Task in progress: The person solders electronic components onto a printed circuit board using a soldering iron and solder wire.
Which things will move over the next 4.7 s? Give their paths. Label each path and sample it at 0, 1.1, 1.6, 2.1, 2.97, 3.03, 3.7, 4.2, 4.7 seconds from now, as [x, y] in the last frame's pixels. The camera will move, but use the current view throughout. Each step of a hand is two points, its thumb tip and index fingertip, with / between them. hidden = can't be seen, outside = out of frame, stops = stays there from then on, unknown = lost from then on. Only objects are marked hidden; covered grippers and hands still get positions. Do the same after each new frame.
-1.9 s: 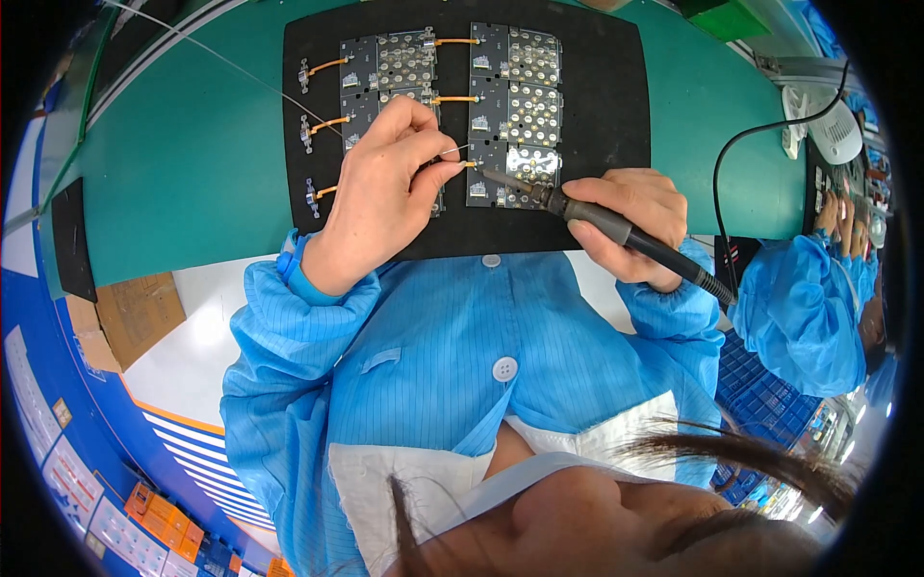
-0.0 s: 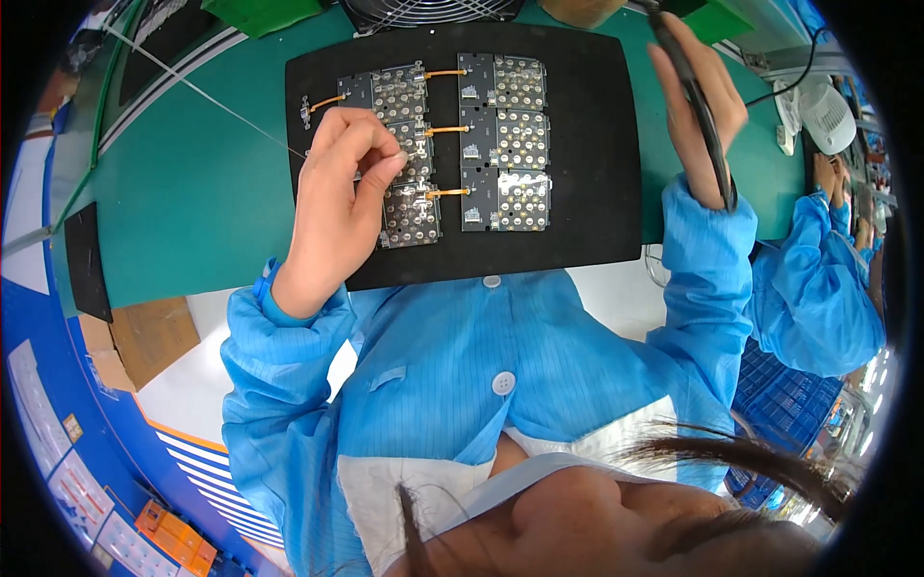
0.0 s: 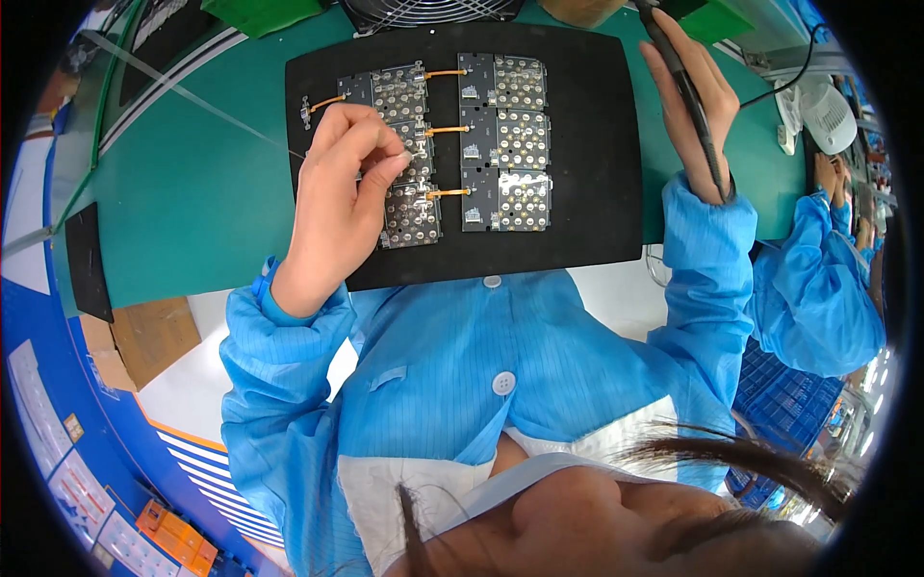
soldering iron: [674, 69] [668, 145] [648, 168] [655, 202] [652, 200] [658, 206] [652, 202] [642, 203] [638, 215]
solder wire: [228, 114] [162, 252] [149, 285] [145, 341] [52, 289] [42, 303] [111, 55] outside hidden
black tray of circuit boards: [462, 151] [462, 151] [454, 150] [439, 171] [156, 154] [120, 151] outside outside outside
left hand: [397, 155]/[393, 150] [266, 201]/[256, 206] [267, 242]/[291, 241] [235, 289]/[253, 250] [100, 310]/[101, 278] [79, 300]/[79, 267] [185, 12]/[182, 10] outside outside
right hand: [652, 49]/[664, 19] [650, 145]/[648, 117] [636, 164]/[631, 137] [636, 204]/[635, 183] [638, 205]/[638, 186] [640, 206]/[642, 187] [634, 210]/[639, 185] [629, 212]/[630, 185] [621, 209]/[629, 180]

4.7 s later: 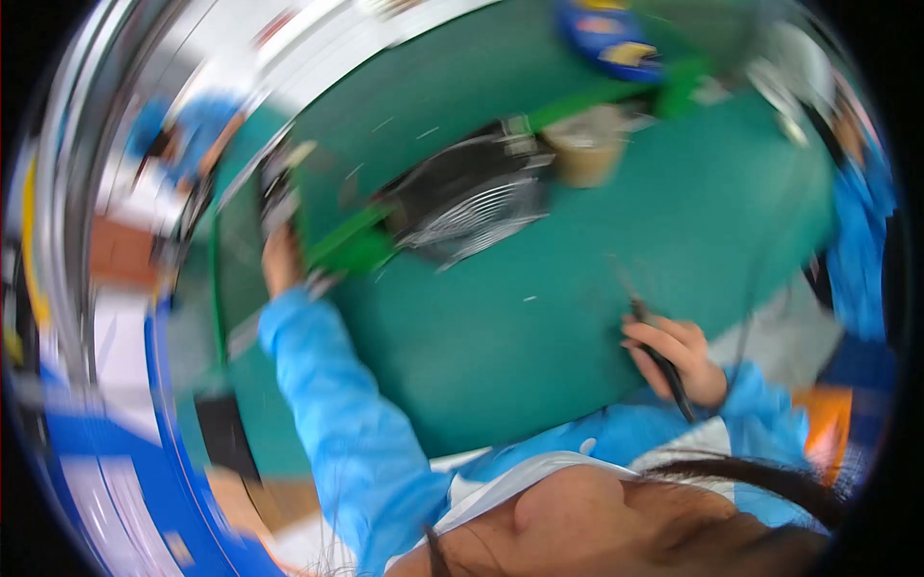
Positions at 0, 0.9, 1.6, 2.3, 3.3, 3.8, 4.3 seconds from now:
soldering iron: [653, 346] [649, 346] [658, 340] [629, 333] stops
solder wire: hidden hidden [246, 264] [351, 317] [344, 335] [351, 322] [357, 315]
black tray of circuit boards: [277, 185] [289, 199] [302, 184] hidden hidden hidden hidden
left hand: [293, 228]/[297, 222] [314, 220]/[319, 208] [281, 243]/[295, 228] [554, 360]/[565, 341] [571, 364]/[594, 345] stops
right hand: [641, 345]/[633, 325] [632, 350]/[625, 331] [636, 348]/[632, 327] [605, 352]/[601, 320] [605, 355]/[589, 337] stops

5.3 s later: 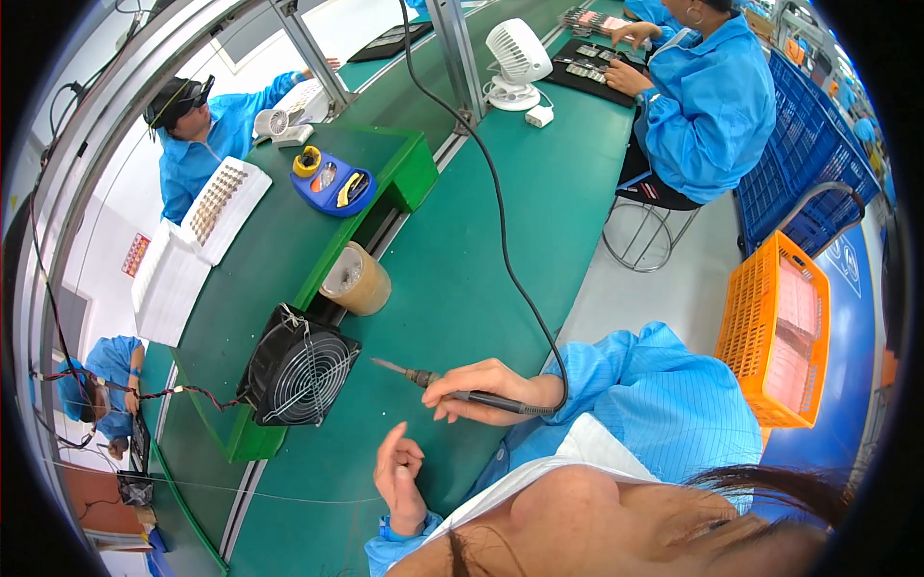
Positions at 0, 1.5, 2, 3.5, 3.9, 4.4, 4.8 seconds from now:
soldering iron: [459, 391] [474, 363] [475, 369] [474, 376] [477, 374] [480, 363] [470, 385]
solder wire: [253, 493] [265, 474] [264, 506] hidden hidden hidden hidden
black tray of circuit boards: hidden hidden [140, 399] [212, 447] [214, 443] [241, 497] [304, 528]
left hand: [412, 459]/[407, 427] [427, 433]/[423, 421] [387, 470]/[380, 465] [222, 509]/[219, 526] [213, 513]/[220, 526] outside outside
right hand: [448, 410]/[426, 401] [466, 384]/[450, 373] [467, 387]/[448, 375] [470, 393]/[443, 380] [473, 390]/[447, 378] [475, 377]/[451, 364] [471, 404]/[443, 394]

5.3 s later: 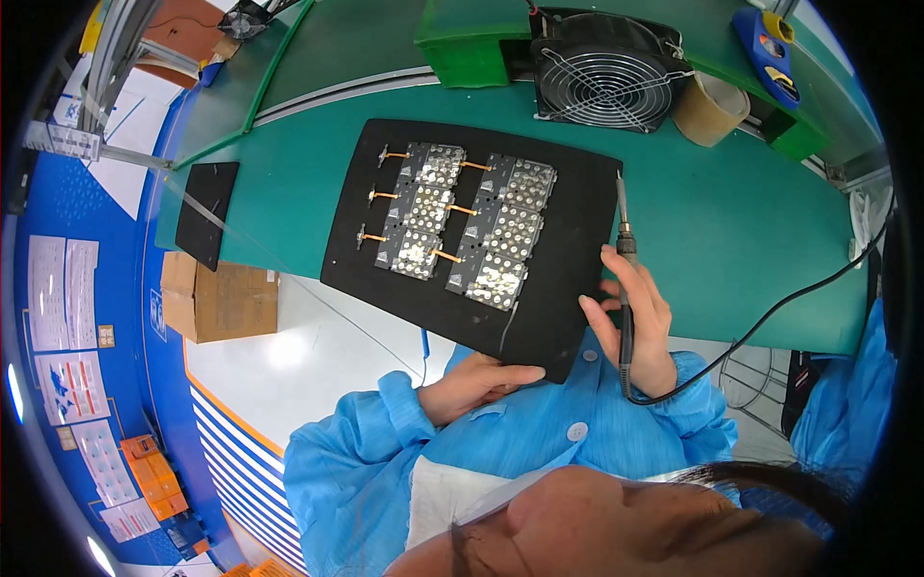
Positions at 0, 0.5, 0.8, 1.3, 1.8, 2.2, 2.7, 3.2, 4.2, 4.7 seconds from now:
soldering iron: [627, 281] [713, 302] [741, 291] [741, 284] [680, 279] [667, 256] [643, 184] [625, 191] stops
solder wire: [318, 299] [264, 121] [302, 172] [349, 106] [552, 108] [347, 138] [306, 142] [326, 144] [326, 141] [339, 132]
black tray of circuit boards: [469, 235] [542, 239] [582, 235] stops
left hand: [539, 369]/[538, 371] [409, 299]/[448, 320] [413, 220]/[430, 224] [364, 168]/[395, 178] [614, 323]/[605, 344] [525, 279]/[533, 273] [453, 185]/[453, 175] [459, 190]/[462, 179] [457, 190]/[458, 178] [471, 180]/[473, 168]
right hand: [591, 297]/[605, 253] [677, 305]/[703, 271] [718, 290]/[735, 260] [726, 287]/[735, 256] [654, 308]/[660, 257] [653, 285]/[639, 243] [610, 198]/[608, 155] [601, 197]/[594, 164] [604, 202]/[596, 166] [605, 205]/[594, 169]

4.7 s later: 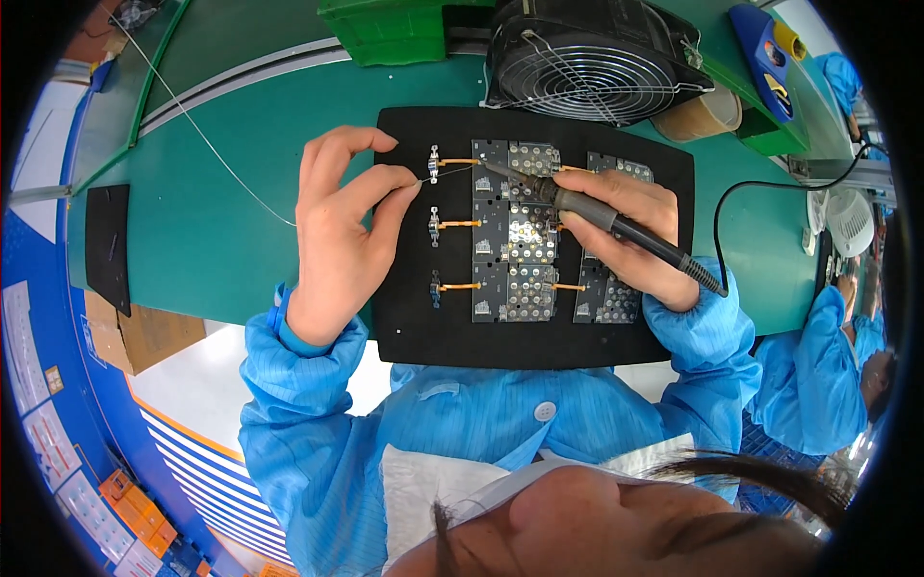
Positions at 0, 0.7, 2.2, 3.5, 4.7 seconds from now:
soldering iron: [599, 215] [596, 209] [600, 205] [752, 212] [598, 278]
solder wire: [219, 156] [250, 167] hidden [215, 202] [230, 226]
left hand: [398, 192]/[402, 180] [450, 165]/[444, 149] unknown
right hand: [571, 221]/[560, 178] [573, 216]/[562, 174] [574, 216]/[567, 171] [741, 196]/[759, 175] [569, 280]/[563, 240]

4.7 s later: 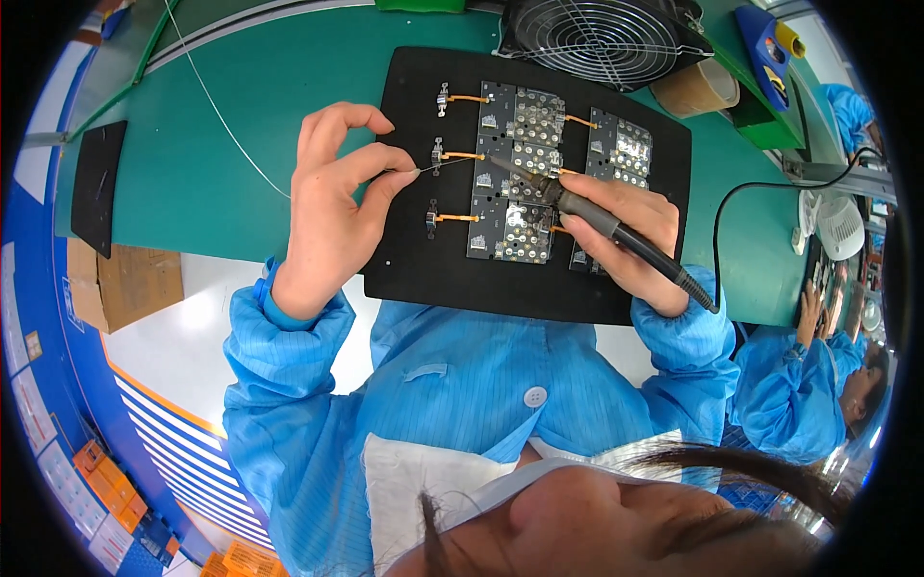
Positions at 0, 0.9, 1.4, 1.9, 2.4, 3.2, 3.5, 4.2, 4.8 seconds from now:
soldering iron: [598, 219] [593, 219] [593, 218] [594, 219] [598, 217] [604, 219] [666, 237] [687, 256] [593, 277]
solder wire: [231, 134] [249, 126] [262, 128] [294, 118] [298, 117] [295, 121] [273, 106] [249, 157] [257, 167]
left hand: [396, 176]/[399, 166] [409, 168]/[413, 159] [431, 164]/[434, 152] [461, 159]/[461, 141] [462, 158]/[461, 143] [465, 158]/[463, 141] [443, 147]/[443, 130] [399, 229]/[400, 222] [411, 227]/[415, 221]
right hand: [568, 222]/[565, 178] [567, 223]/[564, 180] [568, 223]/[564, 178] [568, 224]/[563, 178] [567, 220]/[564, 176] [574, 225]/[571, 180] [644, 248]/[653, 204] [654, 237]/[669, 200] [563, 281]/[562, 239]

